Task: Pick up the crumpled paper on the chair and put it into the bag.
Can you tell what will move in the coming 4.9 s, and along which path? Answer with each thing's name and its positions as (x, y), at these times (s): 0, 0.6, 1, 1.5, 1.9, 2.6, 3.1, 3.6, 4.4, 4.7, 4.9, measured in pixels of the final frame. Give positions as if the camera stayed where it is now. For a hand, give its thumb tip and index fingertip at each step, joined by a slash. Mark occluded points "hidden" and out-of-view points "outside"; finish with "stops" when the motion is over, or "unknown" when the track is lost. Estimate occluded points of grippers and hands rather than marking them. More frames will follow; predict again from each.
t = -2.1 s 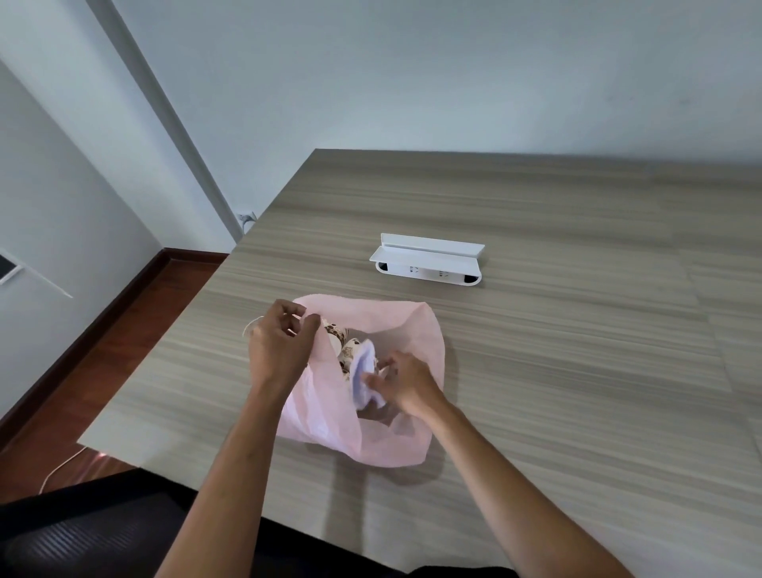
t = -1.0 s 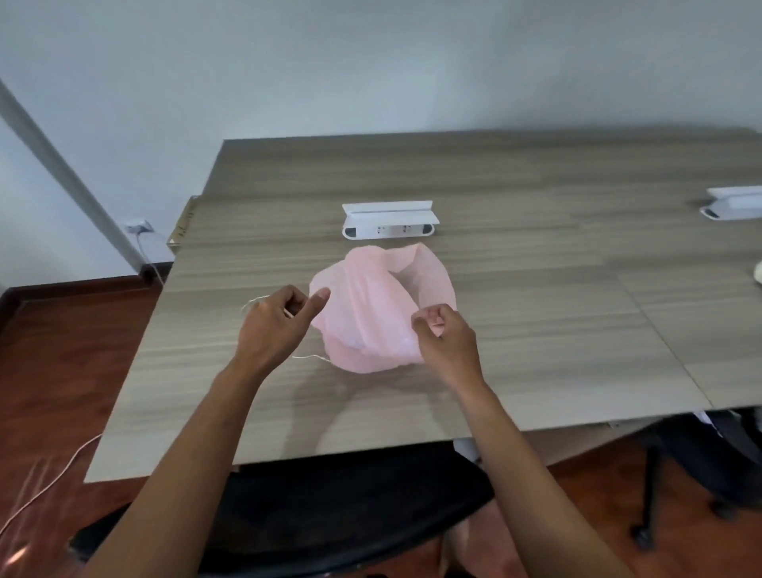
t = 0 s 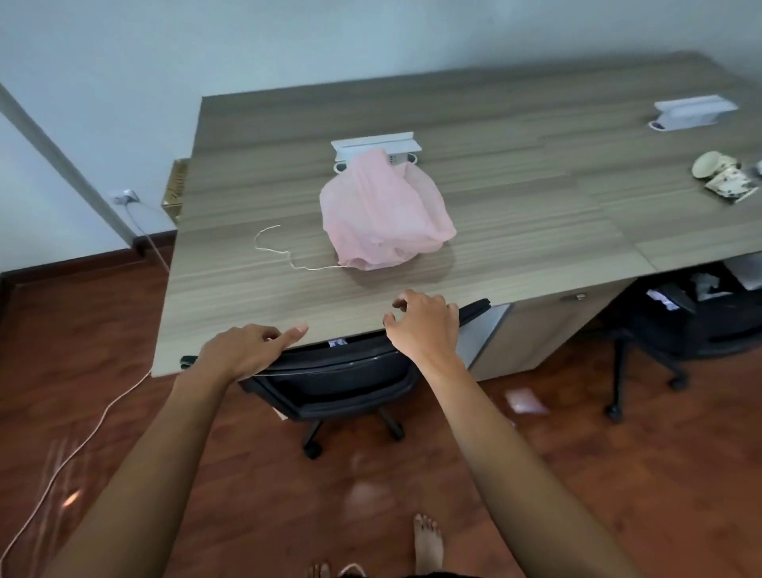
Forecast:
pink plastic bag: (385, 212) (385, 212) (385, 212) (385, 212) (385, 212) (385, 212) (385, 212) (386, 218) (362, 236) (345, 246) (346, 260)
black mesh office chair: (339, 375) (332, 394) (344, 433) (379, 505) (412, 505) (439, 519) stops
left hand: (305, 323)/(286, 336) (301, 370)/(290, 368) (332, 498)/(330, 456) outside outside (223, 416)/(236, 416) (295, 280)/(303, 271) (342, 182)/(341, 181) (325, 155)/(329, 154) (317, 170)/(323, 137) (334, 206)/(357, 178)
right hand: (389, 310)/(396, 302) (390, 335)/(408, 373) (431, 417)/(448, 449) outside outside (300, 407)/(316, 413) (352, 290)/(385, 280) (400, 222)/(408, 219) (337, 264)/(340, 271) (290, 272)/(304, 265) (273, 275)/(283, 266)

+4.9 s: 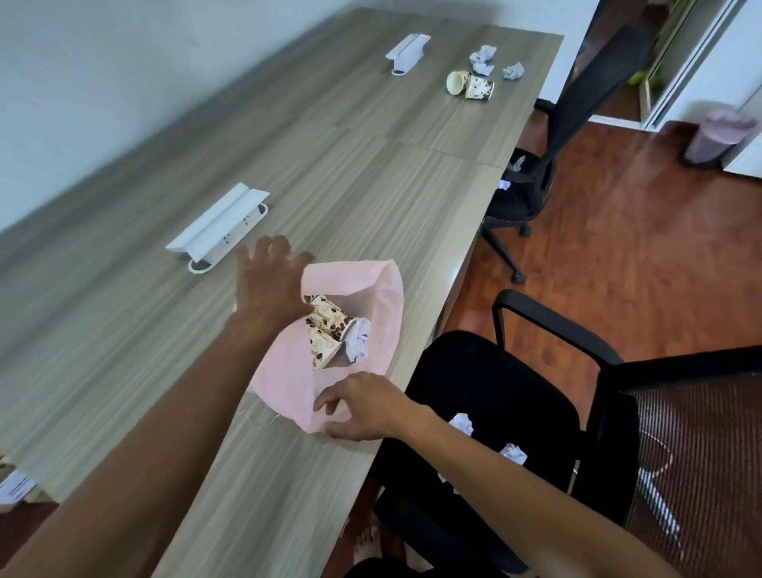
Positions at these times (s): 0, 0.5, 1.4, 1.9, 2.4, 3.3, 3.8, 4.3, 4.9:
pink plastic bag: (327, 343) (322, 338) (348, 350) (343, 355) (339, 352) (342, 347) (348, 346) (364, 352) (362, 355)
crumpled white paper: hidden hidden (453, 471) (450, 479) (450, 448) (450, 377) hidden hidden hidden
crumpled white paper: (461, 424) (461, 424) (461, 424) (461, 424) (461, 424) (461, 424) (461, 424) (449, 429) (443, 442)
left hand: (308, 303)/(305, 259) (281, 230)/(276, 226) (363, 262)/(362, 259) (349, 307)/(336, 278) (321, 294)/(319, 291) (318, 276)/(312, 277) (352, 275)/(345, 273) (392, 287)/(387, 285) (390, 287)/(386, 285)
right hand: (324, 425)/(315, 408) (353, 391)/(340, 375) (440, 463)/(459, 455) (447, 488)/(451, 475) (437, 458)/(446, 453) (440, 376)/(445, 384) (378, 344)/(372, 336) (450, 402)/(459, 398) (440, 438)/(443, 433)

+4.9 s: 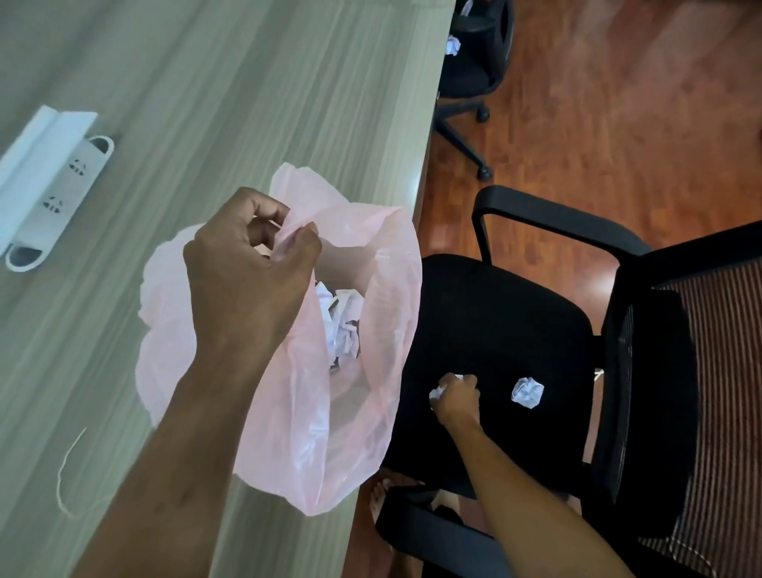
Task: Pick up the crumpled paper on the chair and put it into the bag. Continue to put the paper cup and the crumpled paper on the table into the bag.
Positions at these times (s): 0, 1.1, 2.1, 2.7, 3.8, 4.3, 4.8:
pink plastic bag: (304, 340) (277, 339) (327, 332) (321, 335) (302, 322) (291, 337) (295, 335)
crumpled white paper: (527, 392) (527, 392) (533, 384) (506, 380) (356, 275) (362, 279) (362, 279)
left hand: (303, 225)/(292, 224) (150, 237)/(132, 231) (370, 221)/(362, 211) (363, 231)/(354, 227) (198, 177)/(170, 156) (331, 213)/(207, 103) outside
right hand: (438, 395)/(440, 386) (284, 327)/(279, 312) (500, 396)/(519, 372) (496, 390)/(499, 381) (354, 315)/(342, 297) (453, 319)/(438, 304) outside

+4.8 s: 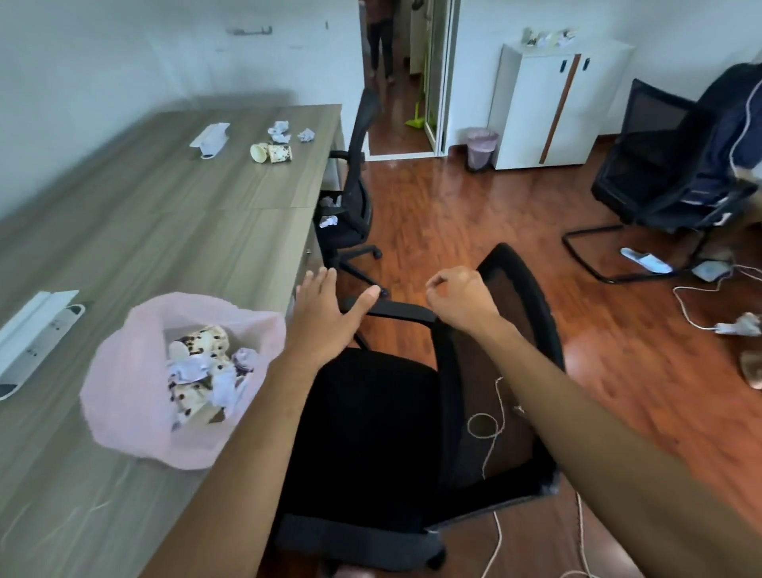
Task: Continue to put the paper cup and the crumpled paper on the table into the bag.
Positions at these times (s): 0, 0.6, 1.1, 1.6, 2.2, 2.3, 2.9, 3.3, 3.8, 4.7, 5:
pink plastic bag: (181, 379) (181, 379) (181, 379) (181, 379) (181, 379) (181, 379) (181, 379) (181, 379) (208, 384) (214, 218) (265, 183)
black mesh office chair: (423, 423) (423, 425) (419, 420) (383, 411) (345, 377) (336, 375) (307, 376) (308, 371) (311, 355) stops
left hand: (372, 287)/(329, 266) (597, 399)/(517, 334) (574, 429)/(526, 350) (513, 406)/(470, 338) (397, 376)/(366, 333) (379, 373)/(349, 331) (314, 373)/(296, 338) (307, 369)/(290, 330) (190, 320)/(177, 275) (134, 157)/(134, 151) (191, 133)/(193, 125)
right hand: (432, 288)/(428, 292) (527, 307)/(546, 274) (522, 305)/(535, 271) (474, 293)/(485, 261) (378, 281)/(391, 250) (361, 281)/(375, 249) (314, 281)/(329, 249) (309, 284)/(327, 252) (258, 340)/(272, 306) (270, 171)/(269, 173) (306, 139)/(306, 140)

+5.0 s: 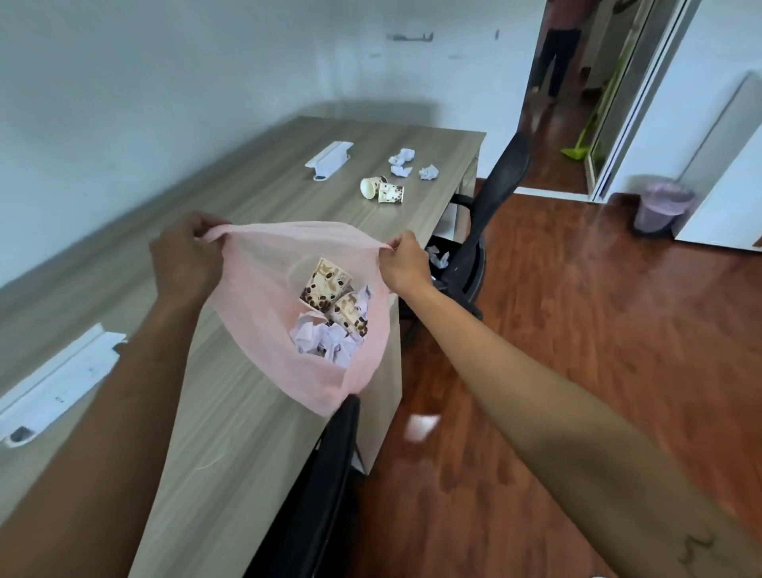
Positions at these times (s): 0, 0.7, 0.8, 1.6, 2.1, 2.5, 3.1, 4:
pink plastic bag: (310, 310) (366, 224) (363, 214) (365, 196) (361, 184) (365, 192) (357, 189) (354, 181)
paper cup with coffee bean print: (391, 193) (391, 193) (391, 193) (391, 193) (391, 193) (402, 186) (394, 165) (349, 139)
left hand: (217, 238)/(228, 222) (309, 163)/(313, 156) (310, 157)/(313, 153) (322, 155)/(315, 152) (335, 147)/(312, 138) (339, 165)/(311, 160) (319, 164)/(299, 155) (319, 128)/(321, 128)
right hand: (390, 248)/(390, 249) (408, 175)/(409, 178) (403, 170)/(403, 173) (386, 143)/(387, 143) (388, 142)/(381, 145) (398, 189)/(398, 184) (396, 173)/(405, 178) (360, 142)/(358, 145)

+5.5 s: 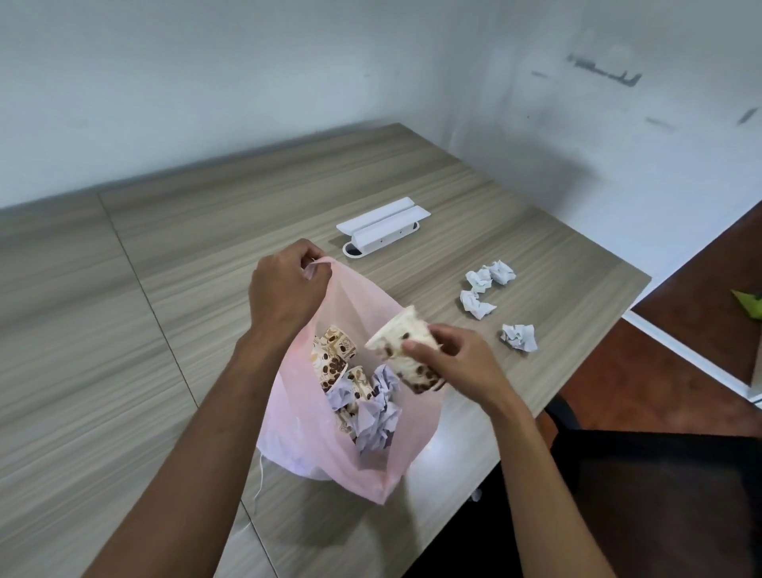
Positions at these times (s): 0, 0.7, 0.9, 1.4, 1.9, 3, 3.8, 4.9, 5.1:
pink plastic bag: (348, 384) (377, 356) (399, 338) (404, 340) (435, 354) (435, 360) (468, 364) (460, 360) (458, 362)
paper cup with coffee bean print: (407, 349) (424, 355) stops
crumpled white paper: (519, 337) (519, 337) (519, 337) (519, 337) (517, 333) (536, 295) (412, 355) stops
crumpled white paper: (476, 305) (476, 305) (476, 305) (476, 305) (476, 305) (476, 305) hidden (492, 312) (507, 280)
left hand: (319, 263)/(326, 257) (323, 239)/(324, 233) (321, 234)/(320, 233) (336, 239)/(333, 238) (408, 265)/(405, 266) (386, 268)/(387, 265) (423, 274)/(419, 272) (410, 273)/(410, 274) (406, 271)/(406, 274)
right hand: (404, 344)/(409, 337) (477, 355)/(476, 367) (488, 336)/(484, 344) (494, 333)/(490, 341) (515, 331)/(522, 326) (537, 300)/(557, 302) (519, 267)/(519, 282) (491, 329)/(493, 328) (506, 284)/(519, 282)

